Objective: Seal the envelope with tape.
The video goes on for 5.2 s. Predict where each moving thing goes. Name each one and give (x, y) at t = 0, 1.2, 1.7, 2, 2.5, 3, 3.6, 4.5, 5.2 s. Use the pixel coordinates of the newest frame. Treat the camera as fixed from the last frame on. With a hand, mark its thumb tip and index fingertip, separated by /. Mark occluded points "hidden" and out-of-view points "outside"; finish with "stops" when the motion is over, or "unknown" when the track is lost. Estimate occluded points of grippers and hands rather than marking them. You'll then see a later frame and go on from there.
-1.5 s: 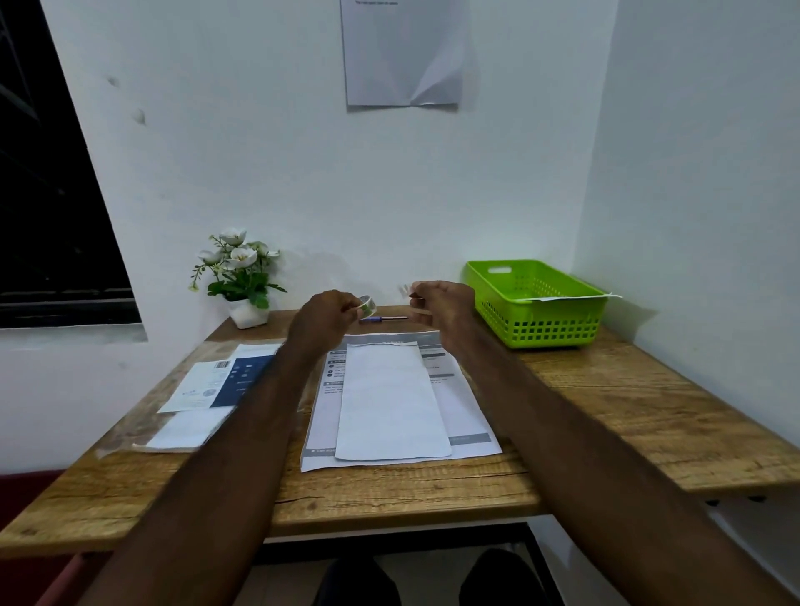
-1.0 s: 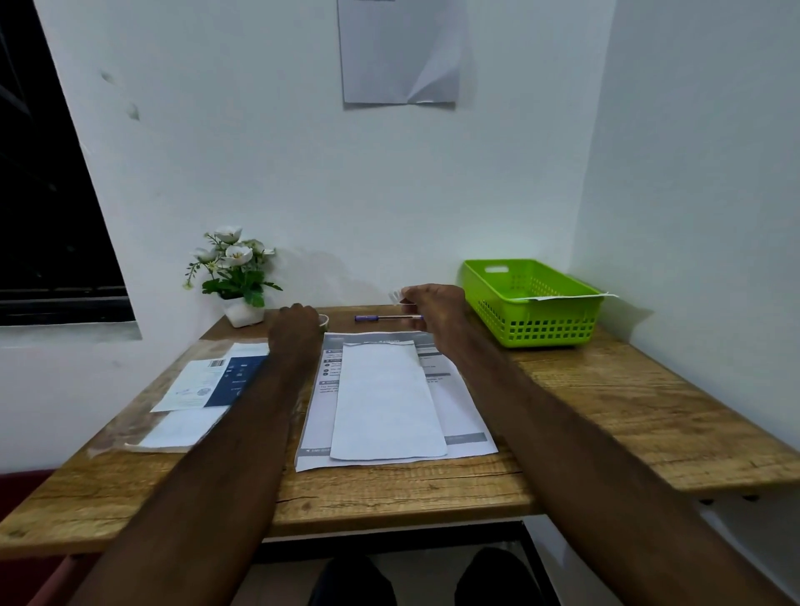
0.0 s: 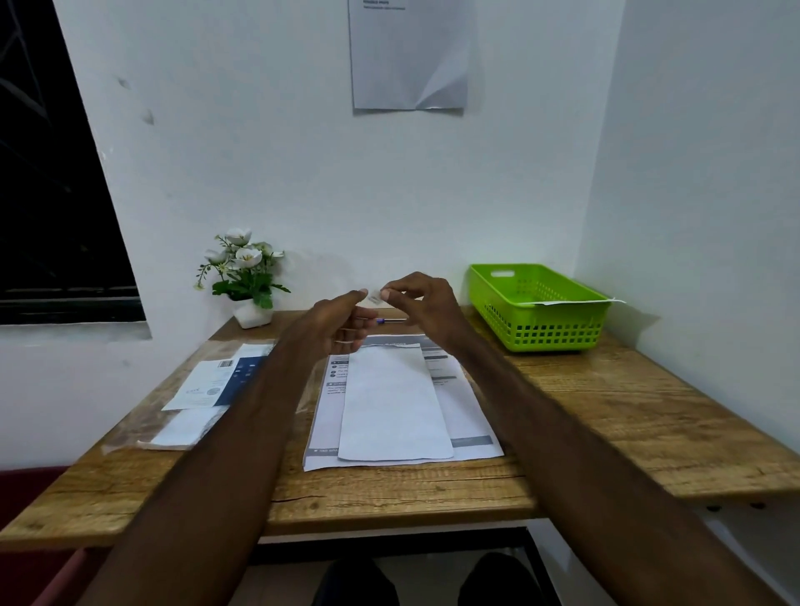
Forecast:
piece of tape: (376, 296) (387, 286) (404, 293) (406, 326) (409, 333) (408, 333) (411, 324) stops
left hand: (369, 293)/(377, 320) (380, 285)/(383, 292) (383, 293)/(386, 309) (382, 343)/(378, 346) (392, 347)/(368, 351) (391, 347)/(368, 355) (393, 329)/(392, 339) (392, 312)/(397, 315) (402, 317)/(398, 318)
right hand: (386, 293)/(383, 293) (393, 289)/(395, 303) (403, 296)/(407, 303) (410, 330)/(409, 335) (414, 338)/(411, 343) (414, 336)/(410, 342) (416, 330)/(416, 335) stops

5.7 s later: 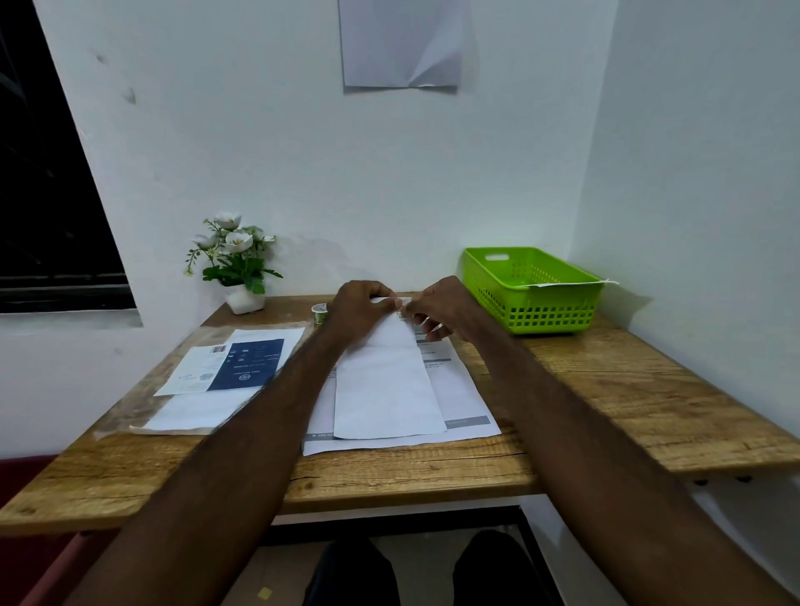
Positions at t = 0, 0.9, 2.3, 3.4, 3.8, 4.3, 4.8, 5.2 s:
piece of tape: (402, 309) (403, 307) (406, 304) (408, 294) stops
left hand: (398, 300)/(393, 304) (399, 300)/(394, 305) (399, 298)/(398, 306) (376, 292)/(365, 307) (381, 293)/(369, 303) (388, 294)/(373, 301) (380, 292)/(367, 296) (381, 287)/(365, 294)
right hand: (405, 316)/(416, 316) (400, 315)/(414, 315) (399, 315)/(401, 314) (403, 306)/(405, 310) (405, 294)/(406, 300) (402, 303)/(402, 304) (404, 289)/(401, 298) (400, 299)/(398, 306)

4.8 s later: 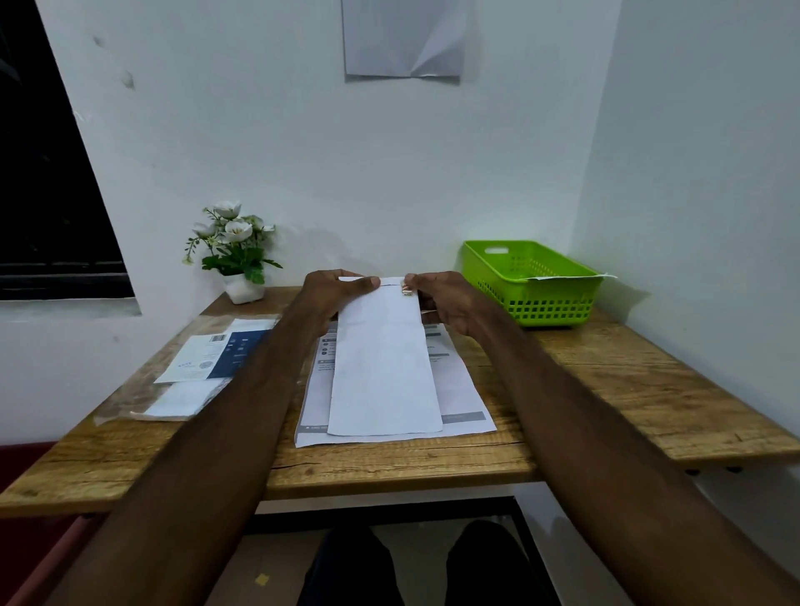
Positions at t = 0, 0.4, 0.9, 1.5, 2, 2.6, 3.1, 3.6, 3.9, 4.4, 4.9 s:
white envelope: (382, 356) (386, 353) (385, 353) (386, 351) (388, 352) (387, 352) (385, 349) (392, 351) stops
left hand: (380, 283)/(367, 287) (381, 278)/(365, 285) (381, 279)/(366, 285) (377, 277)/(364, 287) (378, 277)/(363, 289) (379, 277)/(368, 288) (376, 273)/(363, 287) (376, 267)/(378, 283) (373, 265)/(379, 282) (376, 269)/(376, 284) (382, 271)/(382, 275)

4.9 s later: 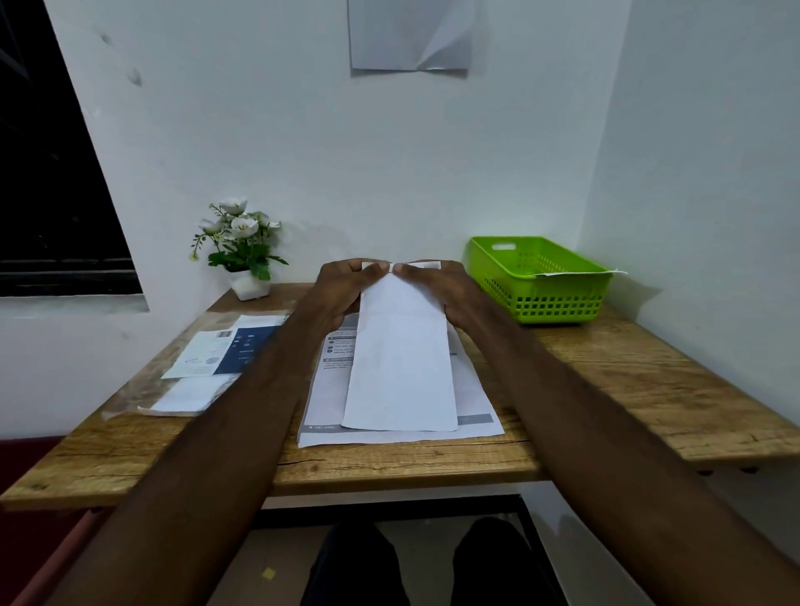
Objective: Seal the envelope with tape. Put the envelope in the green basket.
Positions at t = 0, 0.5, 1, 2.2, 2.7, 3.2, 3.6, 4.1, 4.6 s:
piece of tape: hidden hidden (420, 262) (413, 258) (436, 197) hidden hidden hidden hidden
white envelope: (401, 347) (402, 343) (400, 339) (390, 333) (452, 274) (500, 211) (528, 269) (555, 265) (555, 265)
left hand: (388, 267)/(387, 272) (375, 261)/(382, 267) (367, 258)/(377, 262) (355, 251)/(366, 262) (352, 241)/(372, 255) (353, 243)/(369, 260) stops
right hand: (395, 273)/(400, 275) (414, 264)/(410, 273) (415, 275)/(409, 284) (417, 334)/(404, 330) (465, 258)/(476, 261) (519, 193)/(529, 182) (508, 227)/(509, 221) (543, 210)/(546, 233) (519, 204)/(508, 229)

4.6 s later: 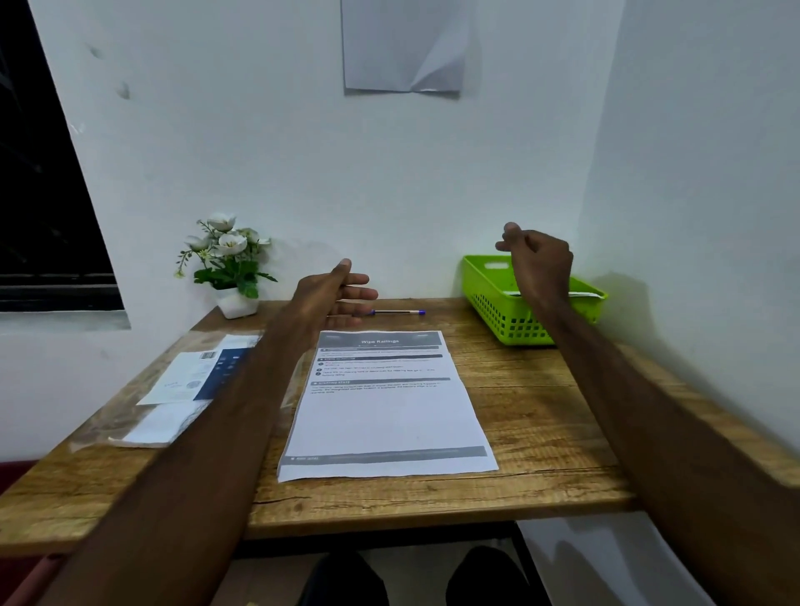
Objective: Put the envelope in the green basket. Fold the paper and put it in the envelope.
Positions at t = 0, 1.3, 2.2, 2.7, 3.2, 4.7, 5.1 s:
printed paper sheet: (385, 400) (385, 392) (388, 361) (395, 349) (391, 358) (387, 353) (375, 348)
left hand: (346, 262)/(366, 284) (342, 329)/(339, 328) (354, 327)/(363, 321) (351, 325)/(362, 319) (344, 322)/(357, 319) (345, 299)/(353, 299) (335, 293)/(343, 293)
right hand: (513, 225)/(501, 250) (420, 342)/(423, 326) (433, 302)/(430, 292) (434, 304)/(428, 292) (434, 305)/(429, 290) (366, 293)/(369, 297) (430, 293)/(436, 299)

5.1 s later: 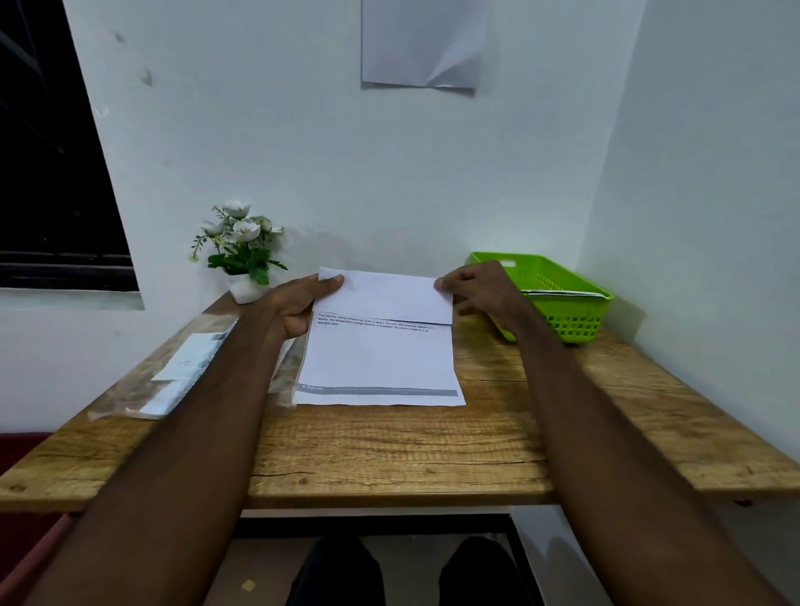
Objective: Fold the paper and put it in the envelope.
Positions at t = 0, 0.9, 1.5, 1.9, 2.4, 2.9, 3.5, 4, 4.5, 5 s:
printed paper sheet: (381, 337) (383, 318) (385, 328) (386, 329) (383, 328) (374, 323) (388, 314) (385, 291) (381, 308) (375, 300)
left hand: (343, 283)/(352, 283) (340, 304)/(352, 301) (340, 297)/(351, 292) (342, 293)/(353, 288) (343, 289)/(351, 285) (332, 286)/(340, 282) (348, 313)/(355, 313) (343, 310)/(351, 307) (327, 272)/(345, 297) (332, 289)/(342, 286)
right hand: (437, 286)/(443, 292) (437, 287)/(429, 273) (455, 300)/(430, 293) (432, 269)/(418, 263) (385, 289)/(391, 297) (430, 291)/(434, 298) (433, 292)/(430, 288) (436, 296)/(428, 280) (453, 300)/(424, 288) (458, 305)/(422, 296)

